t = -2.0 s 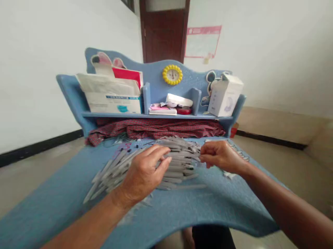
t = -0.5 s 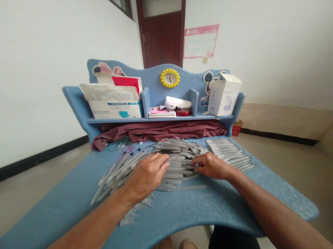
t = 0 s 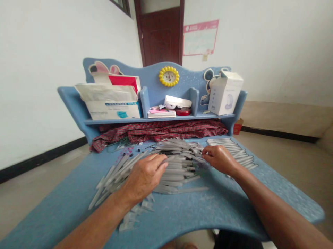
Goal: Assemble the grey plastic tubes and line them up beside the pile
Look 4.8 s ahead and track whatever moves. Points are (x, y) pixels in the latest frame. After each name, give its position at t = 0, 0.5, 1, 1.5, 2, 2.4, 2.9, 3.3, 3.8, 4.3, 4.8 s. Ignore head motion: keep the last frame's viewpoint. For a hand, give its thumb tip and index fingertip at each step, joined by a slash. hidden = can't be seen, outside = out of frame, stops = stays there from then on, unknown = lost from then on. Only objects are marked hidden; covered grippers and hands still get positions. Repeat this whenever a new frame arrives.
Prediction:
grey plastic pen tube: hidden hidden hidden hidden hidden hidden (162, 165) (165, 173) (162, 170) (165, 168) (165, 169)
thin black ink refill: hidden hidden hidden hidden (196, 149) (200, 150) (190, 157) hidden hidden hidden hidden
left hand: (165, 163)/(169, 160) (165, 166)/(169, 165) (167, 167)/(170, 166) (167, 167)/(171, 167) (165, 167)/(168, 166) (164, 166)/(167, 164) (166, 168)/(170, 167) (175, 173)/(179, 173) (172, 164)/(175, 153) (174, 167)/(178, 154) (175, 169)/(178, 155)
right hand: (204, 155)/(202, 157) (204, 158)/(203, 161) (202, 158)/(202, 161) (199, 162)/(201, 165) (205, 146)/(207, 150) (211, 145)/(214, 153) (206, 149)/(211, 156) (192, 163)/(189, 163) (195, 171)/(191, 175) (197, 173)/(195, 173) (200, 174)/(199, 174)

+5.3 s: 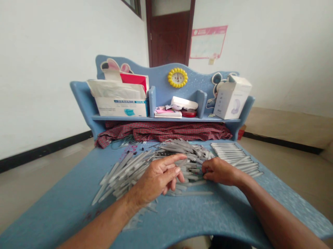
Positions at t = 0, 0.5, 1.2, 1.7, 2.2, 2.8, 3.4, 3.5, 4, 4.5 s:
grey plastic pen tube: (173, 169) (174, 169) (179, 176) (181, 178) (183, 180) (183, 179) (184, 182) (185, 182) (187, 182) (189, 182)
small black end plug: hidden (202, 167) (200, 168) (199, 167) (196, 169) (196, 168) (196, 172) (196, 174) (196, 176) hidden
left hand: (183, 170)/(186, 157) (183, 170)/(186, 158) (186, 175)/(188, 172) (188, 178)/(191, 179) (190, 179)/(193, 182) (191, 180)/(193, 182) (191, 182)/(191, 184) (190, 184)/(192, 189) (188, 186)/(191, 189) (187, 188)/(190, 189)
right hand: (207, 177)/(205, 177) (203, 171)/(203, 171) (202, 170)/(200, 167) (201, 168)/(198, 167) (197, 169)/(193, 169) (198, 169)/(196, 169) (196, 177)/(195, 175) (196, 178)/(197, 178) (197, 177)/(198, 183) (196, 177)/(201, 184)

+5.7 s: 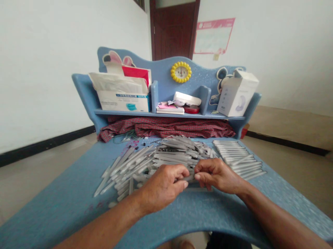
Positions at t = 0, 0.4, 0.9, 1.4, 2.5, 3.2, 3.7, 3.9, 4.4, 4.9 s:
grey plastic pen tube: (189, 178) (185, 172) (184, 171) (182, 163) (162, 149) (163, 151) (162, 151) (158, 147) (150, 144) (150, 144)
translucent pen cap: hidden hidden hidden hidden hidden hidden hidden hidden (162, 169) (168, 163)
left hand: (185, 184)/(188, 186) (183, 176)/(182, 188) (183, 180)/(181, 183) (179, 173)/(177, 177) (170, 155)/(168, 155) (171, 157)/(169, 157) (169, 158)/(168, 158) (165, 154)/(165, 154) (160, 146)/(159, 148) (160, 145)/(158, 147)
right hand: (195, 178)/(199, 181) (199, 168)/(202, 175) (199, 166)/(203, 175) (204, 156)/(203, 164) (200, 167)/(201, 169) (200, 174)/(201, 177) (155, 220)/(162, 217) (149, 216)/(151, 207) (168, 176)/(170, 172) (176, 168)/(176, 165)

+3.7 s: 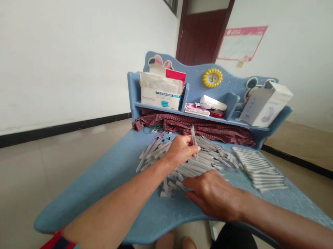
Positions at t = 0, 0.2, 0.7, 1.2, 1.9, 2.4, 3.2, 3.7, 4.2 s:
grey plastic pen tube: (195, 142) (191, 139) (185, 135) (184, 135) (186, 136) (190, 139) (192, 141) (198, 144) (212, 142)
translucent pen cap: hidden hidden (194, 157) (199, 153) (205, 148) (204, 151) (203, 150) (202, 159) hidden
left hand: (200, 149)/(200, 149) (198, 146)/(197, 146) (194, 138)/(192, 140) (192, 137)/(190, 139) (193, 139)/(191, 138) (195, 140)/(193, 139) (199, 140)/(196, 143) (202, 137)/(193, 146) (207, 138)/(199, 151)
right hand: (189, 195)/(192, 195) (180, 193)/(180, 187) (199, 164)/(201, 161) (203, 160)/(203, 157) (205, 149)/(208, 147) (202, 151)/(200, 151) (204, 152)/(203, 154) (206, 152)/(197, 145) (220, 145)/(214, 144)

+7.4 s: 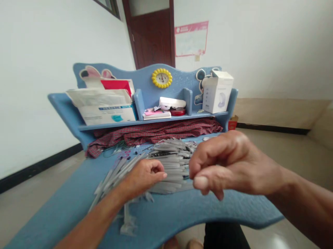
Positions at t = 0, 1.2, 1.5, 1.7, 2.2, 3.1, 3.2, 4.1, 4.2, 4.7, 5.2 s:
thin black ink refill: hidden hidden hidden hidden hidden (193, 167) (192, 165) (185, 154) stops
left hand: (166, 173)/(164, 178) (167, 175)/(170, 165) (165, 170)/(170, 170) (162, 165)/(167, 160) (166, 165)/(167, 160) (166, 167)/(167, 167) (165, 167)/(167, 167) (165, 168)/(164, 177) (165, 167)/(163, 178) (168, 168)/(165, 183) (168, 170)/(164, 185)
right hand: (206, 188)/(198, 181) (181, 174)/(182, 174) (178, 167)/(179, 166) (194, 157)/(194, 161) (197, 169)/(192, 171) (202, 165)/(202, 164) (201, 160)/(203, 159) (201, 144)/(203, 146) (200, 144)/(202, 145) (201, 139)/(203, 141) (202, 142)/(203, 143)

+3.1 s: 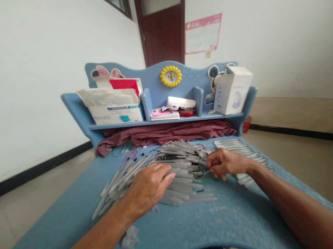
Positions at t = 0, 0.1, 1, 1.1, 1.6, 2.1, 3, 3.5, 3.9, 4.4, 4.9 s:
grey plastic pen tube: hidden hidden (164, 177) (163, 176) (169, 177) (169, 178) (172, 179) (166, 176) (166, 178) (162, 178) (163, 179)
thin black ink refill: (203, 175) (202, 173) (195, 160) (194, 160) (194, 160) (194, 162) hidden hidden hidden hidden hidden
left hand: (173, 174)/(174, 174) (173, 174)/(174, 174) (172, 175)/(171, 185) (172, 175)/(169, 186) (176, 176)/(171, 193) (176, 178)/(171, 194) (180, 175)/(185, 182) (176, 169)/(180, 169) (174, 168)/(177, 165) (172, 166)/(171, 152) (172, 167)/(171, 149)
right hand: (214, 173)/(214, 173) (213, 168)/(215, 167) (213, 150)/(216, 152) (213, 151)/(215, 152) (214, 146)/(217, 148) (215, 149)/(216, 150) (200, 169)/(199, 171) (205, 176)/(204, 177) (213, 191)/(211, 193) (206, 176)/(207, 179) (207, 180)/(208, 182)

